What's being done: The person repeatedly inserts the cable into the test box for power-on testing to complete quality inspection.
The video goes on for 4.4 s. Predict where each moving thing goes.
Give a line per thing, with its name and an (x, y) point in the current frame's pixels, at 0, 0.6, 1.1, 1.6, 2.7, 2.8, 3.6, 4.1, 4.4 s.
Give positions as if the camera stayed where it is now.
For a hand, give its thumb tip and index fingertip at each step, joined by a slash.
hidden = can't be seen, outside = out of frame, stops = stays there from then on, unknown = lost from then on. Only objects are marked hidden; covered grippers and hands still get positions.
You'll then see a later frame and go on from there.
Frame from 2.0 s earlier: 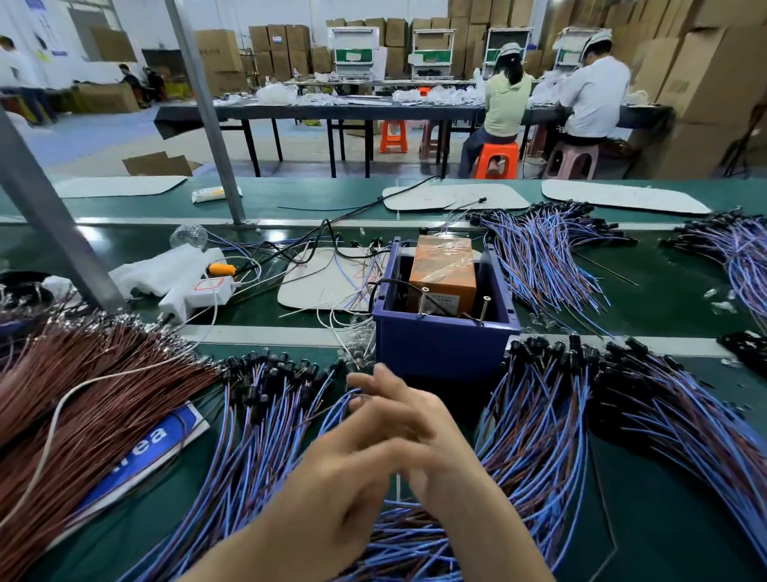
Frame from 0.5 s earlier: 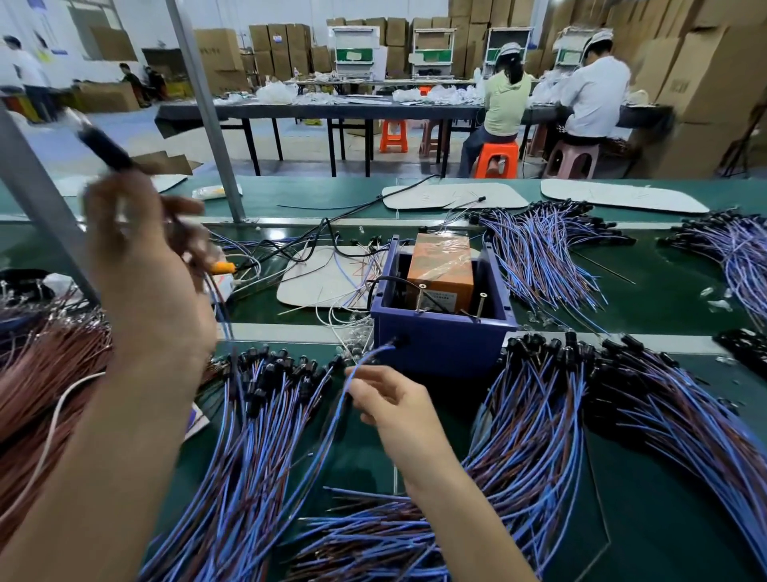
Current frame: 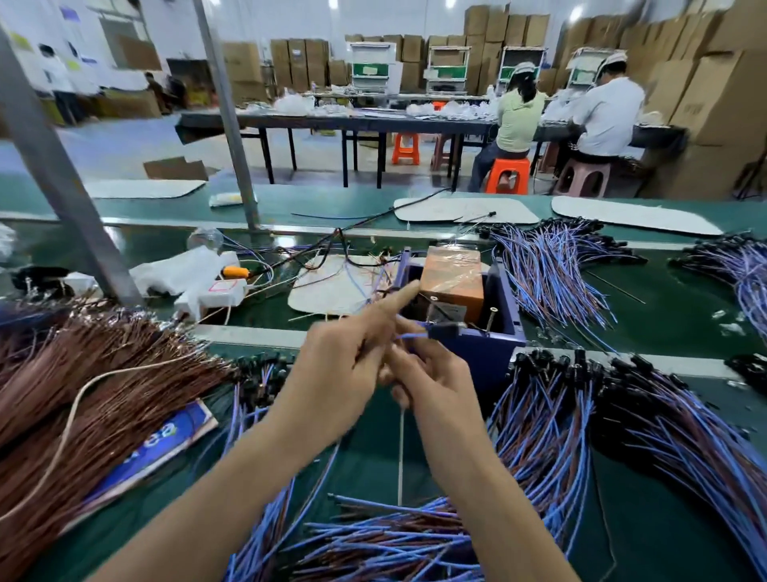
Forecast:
blue and brown cable with black lamp socket: (410, 337) (510, 437) (465, 476) (423, 366) (471, 439) (470, 440) hidden hidden hidden
blue and brown cable with black lamp socket: hidden hidden hidden hidden hidden hidden hidden (438, 414) (452, 452)
left hand: (392, 331)/(427, 275) (397, 452)/(404, 467) (406, 446)/(416, 447) (436, 380)/(433, 385) (426, 343)/(433, 351) (426, 344)/(434, 351) (321, 408)/(325, 380) (424, 449)/(436, 433) (442, 500)/(449, 441)
right hand: (381, 345)/(365, 324) (575, 342)/(557, 361) (484, 376)/(484, 344) (429, 389)/(429, 379) (483, 372)/(476, 352) (483, 371)/(478, 351) (400, 476)/(383, 480) (454, 373)/(424, 379) (498, 365)/(489, 411)

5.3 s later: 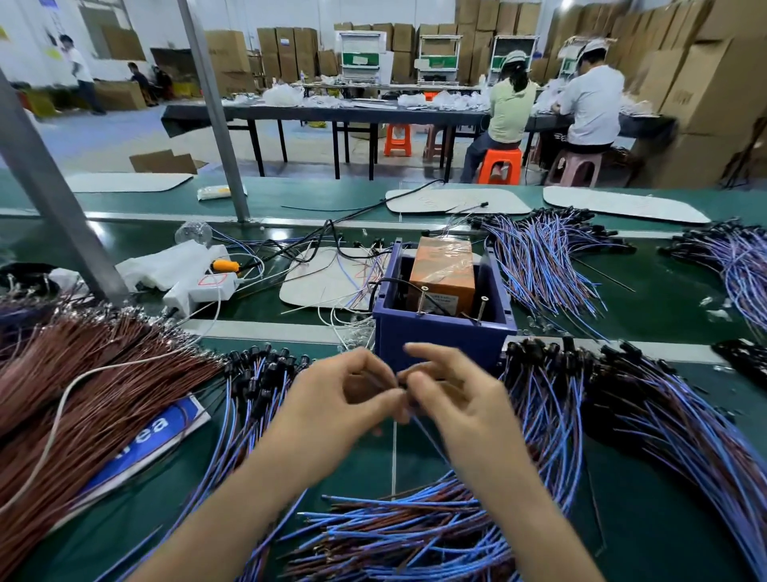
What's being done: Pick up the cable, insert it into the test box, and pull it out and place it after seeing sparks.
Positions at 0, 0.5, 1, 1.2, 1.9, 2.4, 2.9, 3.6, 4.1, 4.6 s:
blue and brown cable with black lamp socket: (434, 444) (449, 446) (458, 446) (461, 446) (429, 449) hidden hidden hidden hidden hidden
blue and brown cable with black lamp socket: hidden hidden hidden hidden hidden hidden (417, 407) (444, 436) (392, 407) (535, 488)
left hand: (403, 398)/(396, 394) (429, 363)/(432, 363) (420, 332)/(422, 336) (417, 329)/(421, 330) (370, 326)/(393, 330) (345, 416)/(332, 408) (401, 409)/(404, 411) (332, 430)/(335, 438) (380, 422)/(382, 421) (414, 358)/(394, 332)
right hand: (410, 372)/(399, 359) (432, 368)/(429, 362) (484, 357)/(479, 342) (477, 357)/(476, 338) (409, 399)/(402, 383) (353, 458)/(348, 481) (419, 379)/(386, 411) (543, 345)/(555, 410) (384, 406)/(357, 378) (429, 374)/(422, 368)

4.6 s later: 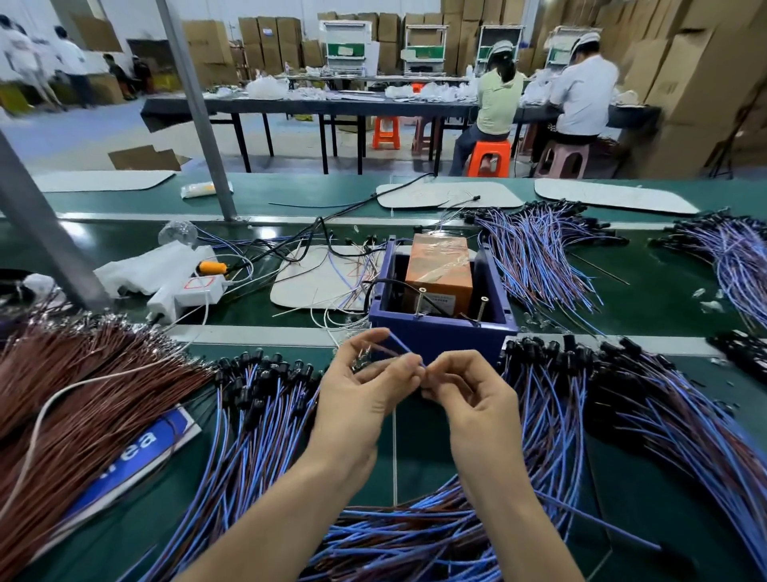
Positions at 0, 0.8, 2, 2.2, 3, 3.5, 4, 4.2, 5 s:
blue and brown cable with black lamp socket: (545, 498) (467, 423) (465, 433) (466, 432) (442, 352) hidden hidden hidden hidden
blue and brown cable with black lamp socket: hidden hidden hidden hidden hidden hidden hidden (364, 454) (504, 374)
left hand: (416, 365)/(393, 337) (419, 333)/(423, 336) (424, 340)/(428, 342) (422, 338)/(427, 340) (299, 322)/(309, 313) (323, 428)/(327, 405) (338, 399)/(336, 374) (403, 320)/(397, 303) (436, 413)/(417, 423)
right hand: (430, 379)/(424, 375) (477, 371)/(467, 353) (472, 372)/(462, 353) (472, 372)/(462, 353) (555, 373)/(559, 390) (539, 388)/(503, 355) (446, 364)/(436, 375) (424, 325)/(395, 328) (605, 286)/(600, 288)

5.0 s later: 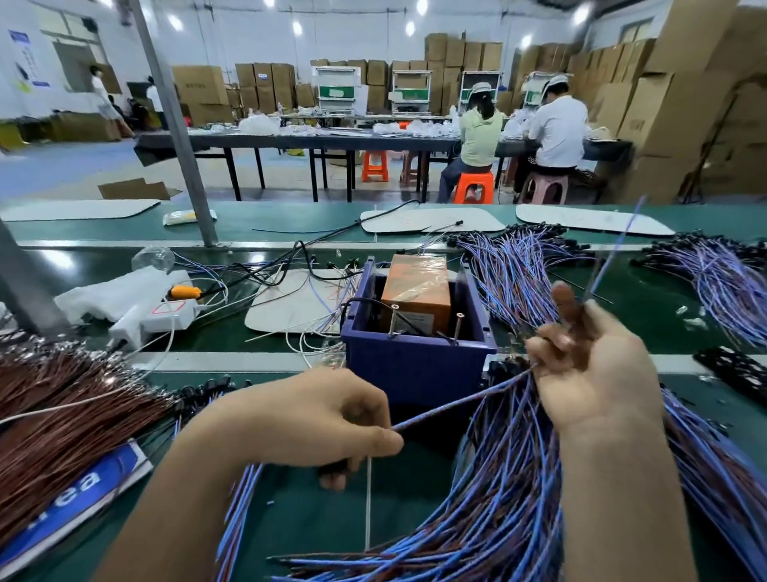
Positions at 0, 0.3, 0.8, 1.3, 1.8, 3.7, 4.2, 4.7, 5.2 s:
blue and brown cable with black lamp socket: (479, 395) (591, 361) (448, 369) (462, 495) (456, 509) (557, 478) hidden hidden hidden
blue and brown cable with black lamp socket: hidden hidden hidden hidden hidden hidden (255, 486) (394, 460) (508, 292)
left hand: (406, 440)/(384, 452) (395, 427)/(393, 422) (418, 330)/(434, 331) (369, 357)/(387, 361) (381, 362)/(393, 377) (291, 356)/(318, 360) (311, 387)/(321, 365) (348, 298)/(348, 274) (382, 312)/(380, 210)
right hand: (581, 298)/(575, 300) (720, 253)/(672, 263) (420, 336)/(409, 370) (496, 367)/(479, 368) (484, 381)/(461, 384) (566, 422)/(521, 406) (505, 403)/(478, 388) (423, 340)/(404, 365) (506, 317)/(498, 334)

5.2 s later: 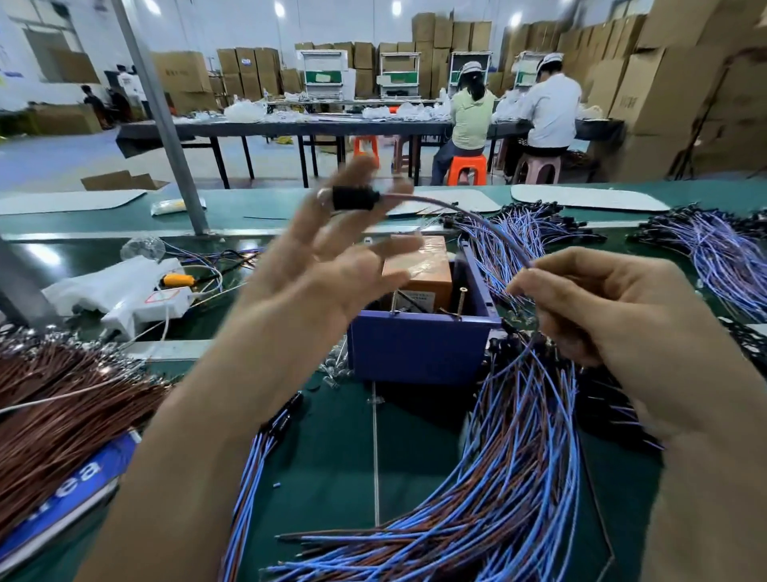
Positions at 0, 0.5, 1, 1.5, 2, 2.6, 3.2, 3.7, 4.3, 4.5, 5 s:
blue and brown cable with black lamp socket: (518, 254) (491, 368) (465, 383) (467, 424) (471, 430) (470, 431) (469, 425) (464, 423) (424, 458) (401, 488) (412, 507)
left hand: (389, 275)/(382, 169) (432, 366)/(463, 379) (409, 357)/(404, 361) (409, 328)/(398, 297) (396, 334)/(395, 333) (396, 340)/(397, 336) (392, 335)/(393, 326) (391, 336)/(392, 327) (397, 338)/(413, 325) (314, 362)/(319, 353) (304, 389)/(306, 376)
right hand: (515, 280)/(508, 298) (545, 315)/(542, 337) (434, 328)/(439, 328) (420, 361)/(428, 350) (465, 359)/(443, 370) (460, 369)/(435, 370) (458, 370)/(433, 374) (464, 366)/(437, 368) (417, 418)/(403, 426) (399, 444)/(383, 439) (377, 431)/(363, 426)

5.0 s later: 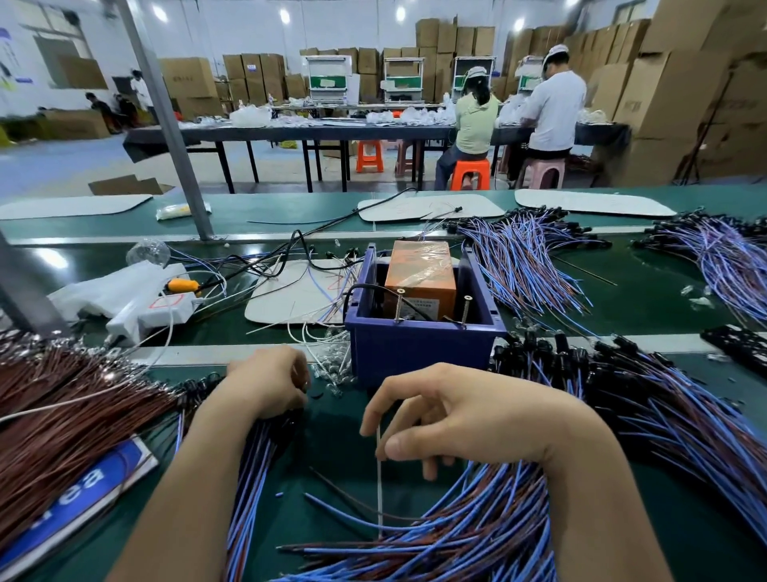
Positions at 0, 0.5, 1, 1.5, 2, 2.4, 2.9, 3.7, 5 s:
blue and brown cable with black lamp socket: hidden (338, 426) (475, 401) (479, 425) (455, 402) (464, 433) (465, 432) (465, 439) hidden
blue and brown cable with black lamp socket: hidden (278, 538) (278, 538) (278, 538) (278, 538) (278, 538) (278, 538) (278, 538) (313, 469)
left hand: (307, 397)/(309, 383) (416, 328)/(422, 272) (358, 389)/(374, 399) (380, 365)/(387, 366) (395, 338)/(390, 334) (387, 317)/(404, 324) (398, 333)/(412, 341) (399, 338)/(415, 348) (410, 320)/(412, 309)
right hand: (381, 442)/(367, 437) (378, 321)/(364, 341) (532, 328)/(519, 333) (463, 326)/(467, 305) (391, 358)/(397, 363) (421, 349)/(421, 359) (470, 371)/(460, 393) (471, 377)/(461, 392) (372, 357)/(365, 370)

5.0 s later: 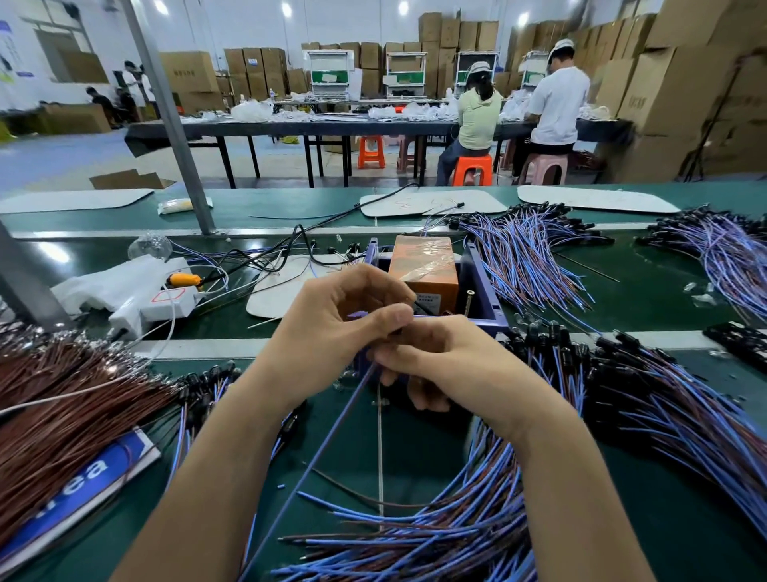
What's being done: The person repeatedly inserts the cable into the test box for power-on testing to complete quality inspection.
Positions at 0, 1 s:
blue and brown cable with black lamp socket: (316, 458) (462, 446)
left hand: (413, 313)/(415, 302) (342, 388)/(344, 396)
right hand: (375, 350)/(368, 363) (526, 340)/(536, 377)

